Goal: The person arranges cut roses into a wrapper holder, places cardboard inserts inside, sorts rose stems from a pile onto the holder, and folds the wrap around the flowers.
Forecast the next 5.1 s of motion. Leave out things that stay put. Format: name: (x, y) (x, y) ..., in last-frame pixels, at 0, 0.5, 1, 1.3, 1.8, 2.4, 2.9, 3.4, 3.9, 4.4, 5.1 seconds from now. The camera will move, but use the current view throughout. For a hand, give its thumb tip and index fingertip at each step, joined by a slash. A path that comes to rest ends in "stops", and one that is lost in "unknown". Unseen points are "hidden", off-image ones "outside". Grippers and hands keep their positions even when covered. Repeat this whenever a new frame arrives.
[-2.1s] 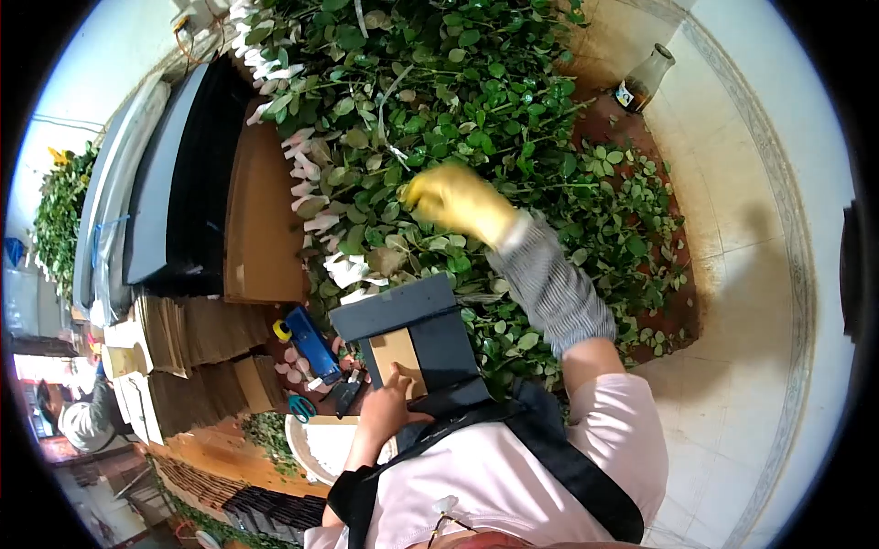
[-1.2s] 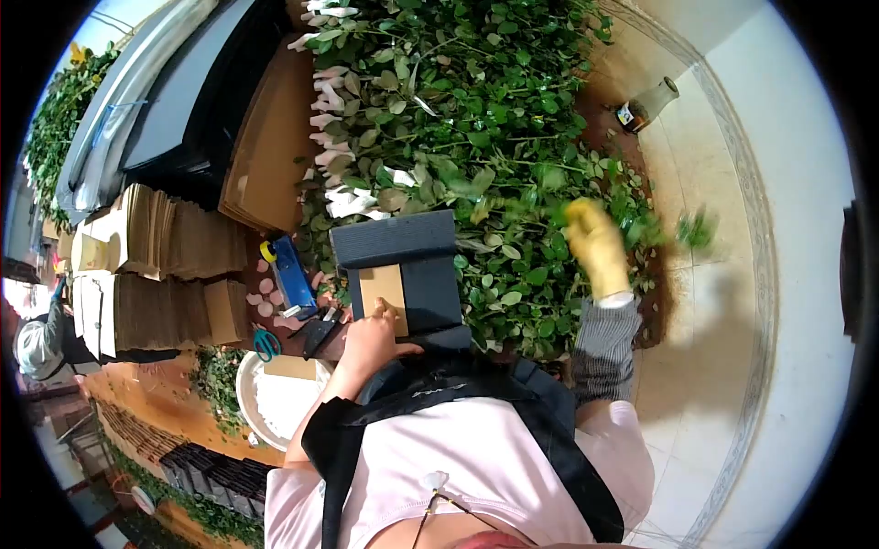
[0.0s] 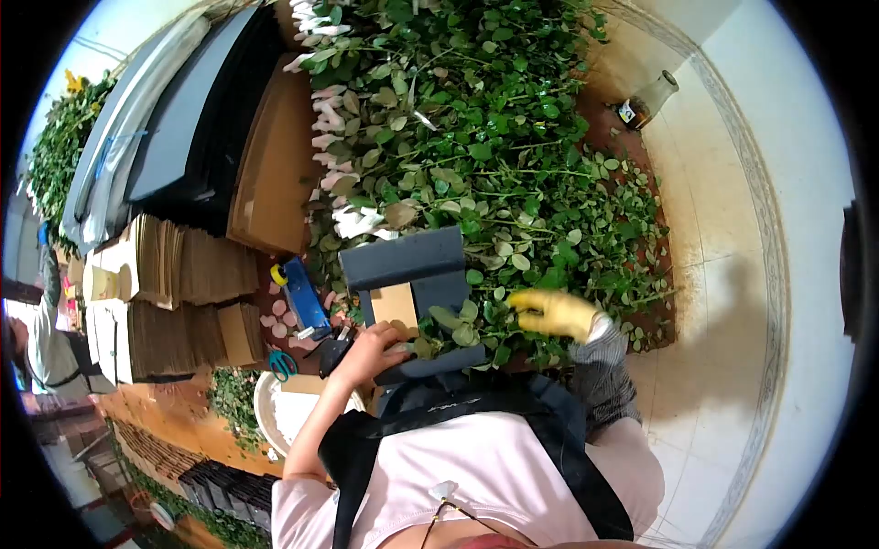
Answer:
pink rose with leafy stem: hidden (446, 147) (506, 180) (470, 306) (494, 315) (484, 318) (483, 316) (485, 320) hidden hidden hidden
pink rose with leafy stem: hidden hidden hidden hidden hidden hidden (479, 119) (474, 115) (492, 262) (497, 317) (497, 302)
left hand: (404, 355)/(403, 340) (407, 349)/(401, 336) (403, 348)/(398, 336) (402, 346)/(400, 335) (405, 353)/(407, 333) (404, 345)/(406, 326) stops
right hand: (518, 320)/(506, 296) (456, 152)/(449, 141) (562, 177)/(540, 154) (530, 297)/(515, 287) (529, 311)/(514, 287) (482, 210)/(478, 196) (494, 121)/(488, 107) (510, 123)/(509, 119) (589, 241)/(581, 232) (589, 314)/(581, 305) (567, 244)/(563, 222)

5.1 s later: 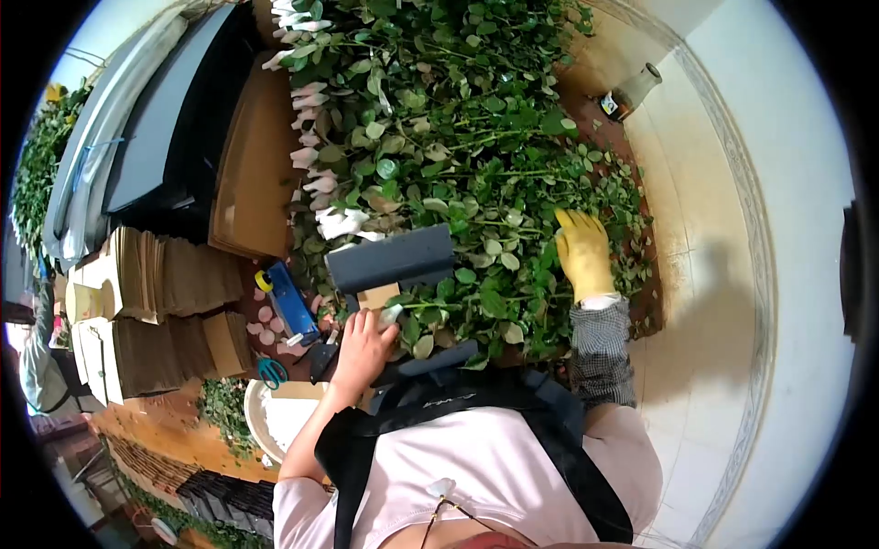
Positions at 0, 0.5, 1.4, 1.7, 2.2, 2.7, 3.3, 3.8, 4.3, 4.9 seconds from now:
pink rose with leafy stem: (488, 299) (474, 308) (472, 311) (474, 310) hidden hidden hidden hidden hidden hidden
pink rose with leafy stem: hidden (441, 154) (425, 133) (501, 131) (502, 267) (497, 313) (477, 299) (472, 288) (474, 292) (469, 301)
left hand: (389, 345)/(391, 327) (389, 344)/(393, 320) (387, 344)/(391, 325) (387, 344)/(389, 325) (386, 343)/(386, 327) (384, 347)/(384, 332) (385, 340)/(393, 309) (382, 343)/(377, 306) (388, 334)/(391, 307) (385, 344)/(370, 312)
right hand: (557, 239)/(552, 217) (452, 165)/(450, 160) (462, 133)/(451, 130) (544, 125)/(538, 123) (607, 255)/(590, 238) (554, 321)/(549, 315) (529, 305)/(529, 275) (497, 290)/(498, 279) (503, 308)/(496, 290) (496, 205)/(486, 180)

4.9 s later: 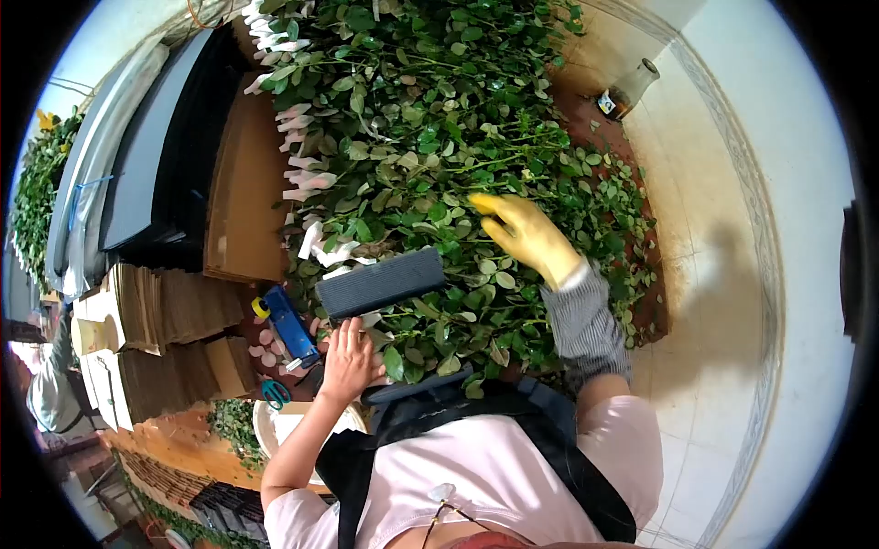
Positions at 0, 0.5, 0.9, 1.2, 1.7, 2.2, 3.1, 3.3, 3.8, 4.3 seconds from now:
pink rose with leafy stem: hidden (386, 141) (482, 223) (454, 335) (456, 317) (463, 308) stops
white foam net bud sleeves: hidden hidden hidden hidden hidden hidden (373, 360) (369, 361) (337, 346) (362, 337)
left hand: (381, 367)/(365, 336) (377, 365)/(368, 336) (382, 365)/(370, 332) (385, 361)/(372, 335) (383, 360)/(374, 332) (363, 362)/(348, 339) (365, 359)/(358, 362) (347, 359)/(345, 362) (317, 352)/(323, 353) (366, 344)/(359, 347)
right hand: (485, 227)/(473, 201) (400, 131)/(399, 130) (545, 178)/(529, 168) (516, 301)/(511, 297) (488, 305)/(485, 304) (495, 315)/(499, 289) (401, 356)/(405, 347) (404, 343)/(407, 341) (406, 344)/(405, 342) (398, 333)/(399, 329)

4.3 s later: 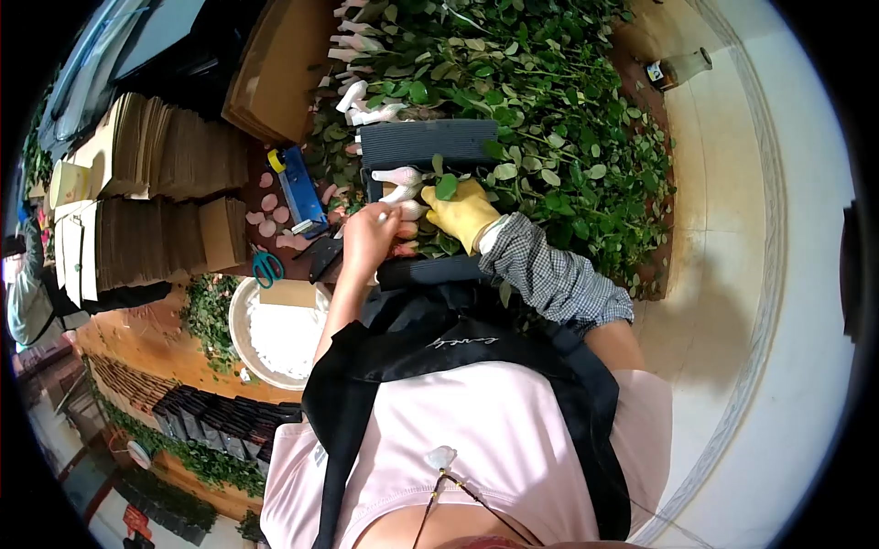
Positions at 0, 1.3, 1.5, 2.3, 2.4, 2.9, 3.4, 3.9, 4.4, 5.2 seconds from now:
white foam net bud sleeves: (393, 200) (248, 287) (244, 344) hidden hidden hidden hidden hidden hidden hidden
left hand: (396, 208)/(386, 213) (262, 284)/(248, 288) (231, 318)/(213, 317) (380, 231)/(384, 221) (382, 232)/(385, 221) (412, 245)/(407, 238) (408, 239)/(408, 228) (404, 202)/(385, 190) (404, 203)/(388, 191) (227, 245)/(208, 250)
right hand: (433, 205)/(433, 202) (439, 185)/(443, 185) (442, 196)/(441, 189) (423, 249)/(420, 225) (423, 250)/(423, 228) (421, 212)/(426, 207) (419, 194)/(427, 196) (423, 200)/(422, 198) (418, 197)/(413, 185) (411, 198)/(401, 175)

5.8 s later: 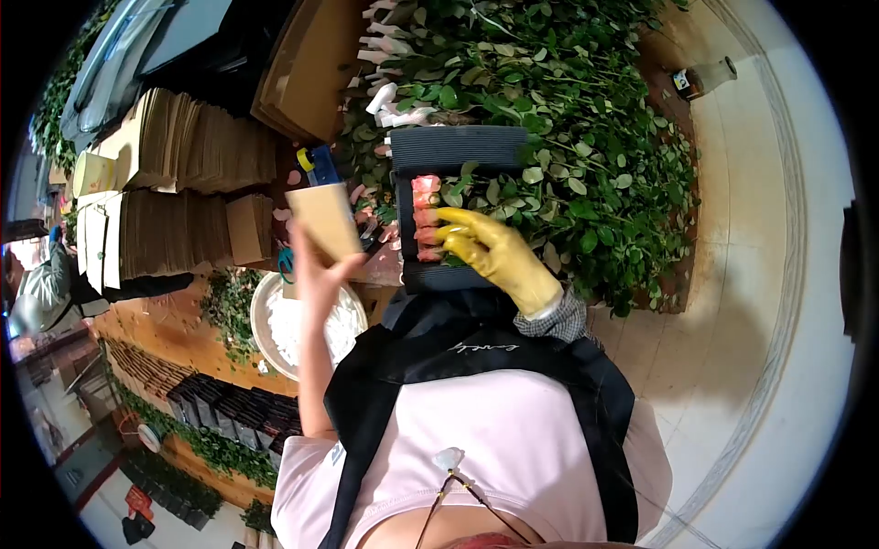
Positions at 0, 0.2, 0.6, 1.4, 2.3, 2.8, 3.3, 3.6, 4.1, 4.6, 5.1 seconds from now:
black corrugated flower wrapper: (457, 172) (457, 172) (457, 172) (457, 190) (464, 218) (453, 218) (443, 216) stops
black stapler: (350, 253) (350, 253) (350, 253) (350, 253) (350, 253) (350, 253) (350, 253) (353, 247) (354, 249) (397, 248) (385, 280)
brown cardboard insert: (325, 224) (451, 217) (450, 217) (444, 217) hidden hidden hidden hidden hidden hidden hidden
left hand: (357, 251)/(304, 214) (425, 235)/(401, 194) (447, 249)/(441, 192) (423, 233)/(440, 196) (430, 253)/(442, 203) (432, 245)/(422, 215) (422, 253)/(414, 230) (355, 270)/(335, 245) (363, 283)/(353, 251) (386, 272)/(375, 257) (359, 298)/(361, 268)
right hand: (449, 238)/(445, 210) (459, 214)/(462, 206) (445, 202)/(453, 206) (479, 254)/(486, 218) (459, 172)/(457, 148) (478, 223)/(470, 202) (442, 222)/(427, 196) (443, 237)/(433, 223) (441, 236)/(436, 225) (444, 235)/(434, 222) (444, 233)/(430, 215)

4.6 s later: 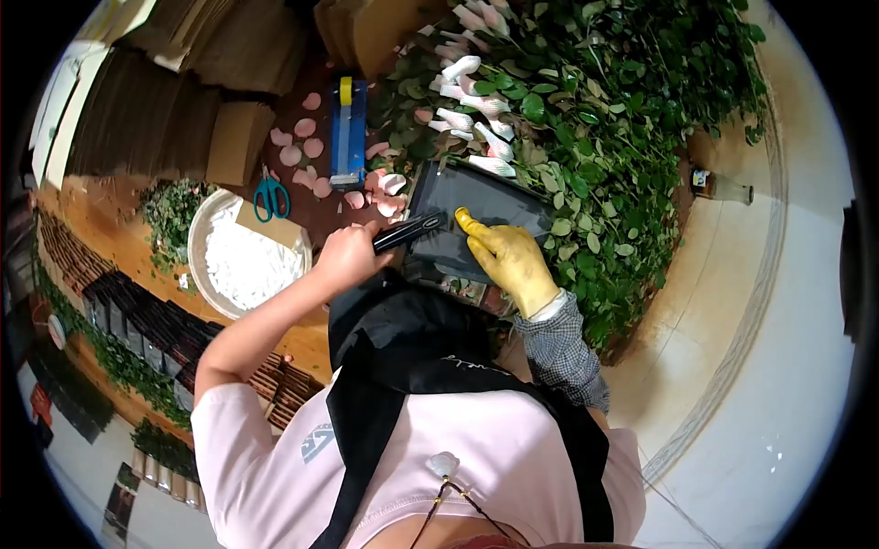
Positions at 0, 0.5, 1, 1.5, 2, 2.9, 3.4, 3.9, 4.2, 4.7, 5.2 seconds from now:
black corrugated flower wrapper: (478, 224) (470, 225) (466, 217) (470, 217) (462, 223) (479, 223) (519, 228) (484, 228) (484, 218) (478, 219) (518, 246)
black stapler: (408, 232) (384, 264) (372, 245) (372, 193) (376, 196) (409, 180) (560, 258) (532, 275) (541, 279) (577, 312) (598, 312)
left hand: (388, 254)/(379, 232) (348, 272)/(364, 241) (341, 243)/(366, 216) (338, 213)/(348, 185) (375, 213)/(381, 212) (415, 190)/(414, 203) (507, 322)/(538, 246) (489, 260)/(503, 248) (492, 258)/(504, 245) (555, 228)/(554, 216) (526, 331)/(534, 315)
right hand: (472, 244)/(467, 226) (472, 242)/(463, 216) (473, 241)/(462, 218) (498, 219)/(485, 195) (499, 222)/(502, 187) (499, 220)/(500, 189) (530, 291)/(514, 277) (527, 308)/(529, 304) (537, 302)/(526, 310) (565, 335)/(560, 316) (580, 336)/(573, 302)

